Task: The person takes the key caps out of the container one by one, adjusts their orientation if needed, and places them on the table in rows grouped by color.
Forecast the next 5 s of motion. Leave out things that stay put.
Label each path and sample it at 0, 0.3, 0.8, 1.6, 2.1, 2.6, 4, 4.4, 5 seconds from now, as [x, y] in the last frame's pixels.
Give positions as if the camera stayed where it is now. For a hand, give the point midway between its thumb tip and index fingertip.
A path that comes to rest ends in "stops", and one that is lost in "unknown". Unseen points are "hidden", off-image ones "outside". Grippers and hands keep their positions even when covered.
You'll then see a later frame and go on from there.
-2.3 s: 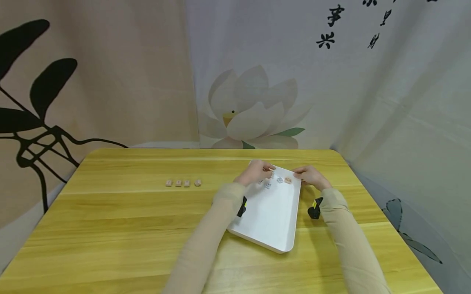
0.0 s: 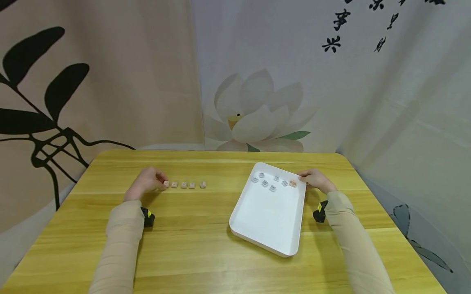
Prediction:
pink key cap: [293, 184] [293, 184] [293, 184] [293, 184] [293, 184] [293, 184] [293, 186] [284, 177] [249, 168]
left hand: [163, 184] [163, 184] [197, 166] [278, 174] [284, 178] [289, 180] [289, 186] [281, 178] [248, 171]

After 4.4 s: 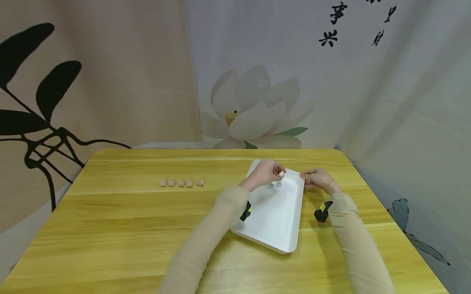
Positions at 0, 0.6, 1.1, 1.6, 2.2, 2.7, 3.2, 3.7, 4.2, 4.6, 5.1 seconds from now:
pink key cap: [282, 174] [246, 166] [211, 173] [168, 181] [150, 182] stops
left hand: [279, 176] [246, 168] [210, 174] [166, 182] [148, 182] [149, 183] [148, 182] [160, 161] [242, 164] [259, 170] [271, 179]

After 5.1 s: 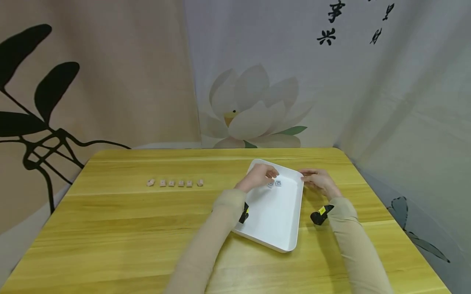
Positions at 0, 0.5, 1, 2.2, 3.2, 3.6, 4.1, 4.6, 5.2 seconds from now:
white key cap: [270, 185] [271, 185] [273, 184] [220, 176] [198, 192] stops
left hand: [271, 179] [267, 184] [270, 185] [218, 178] [195, 192] [222, 175] [262, 171] [259, 177] [261, 179]

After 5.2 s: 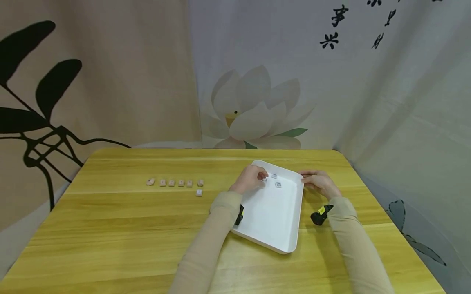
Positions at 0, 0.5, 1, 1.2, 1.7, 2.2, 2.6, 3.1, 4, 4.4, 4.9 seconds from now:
white key cap: [264, 179] [261, 174] [245, 168] [226, 171] [193, 186] [189, 192] stops
left hand: [262, 180] [260, 176] [243, 170] [224, 172] [190, 187] [187, 194] [188, 190] [227, 177] [278, 178] [276, 184] [275, 185]

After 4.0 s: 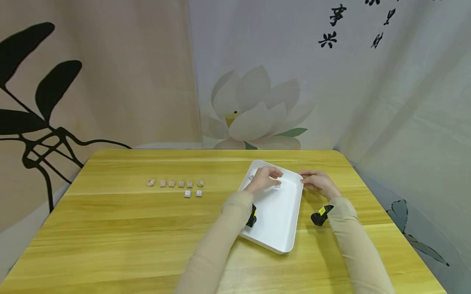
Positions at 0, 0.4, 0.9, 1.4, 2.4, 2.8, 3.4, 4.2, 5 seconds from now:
white key cap: [277, 185] [277, 186] [277, 185] [277, 180] [263, 181] [244, 181] [198, 183] [178, 193] hidden
left hand: [277, 179] [275, 185] [274, 185] [276, 180] [263, 184] [244, 184] [197, 183] [175, 193] [196, 177]

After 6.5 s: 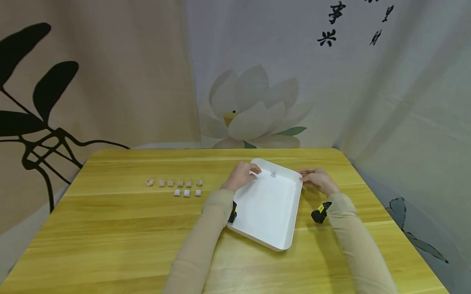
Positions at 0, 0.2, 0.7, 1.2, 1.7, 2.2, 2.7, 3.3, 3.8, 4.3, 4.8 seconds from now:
white key cap: hidden hidden [253, 175] [254, 174] [253, 168] [244, 169] [217, 170] [176, 181] [167, 190] stops
left hand: [254, 175] [254, 174] [253, 176] [256, 175] [253, 167] [243, 169] [216, 171] [176, 182] [167, 192] stops

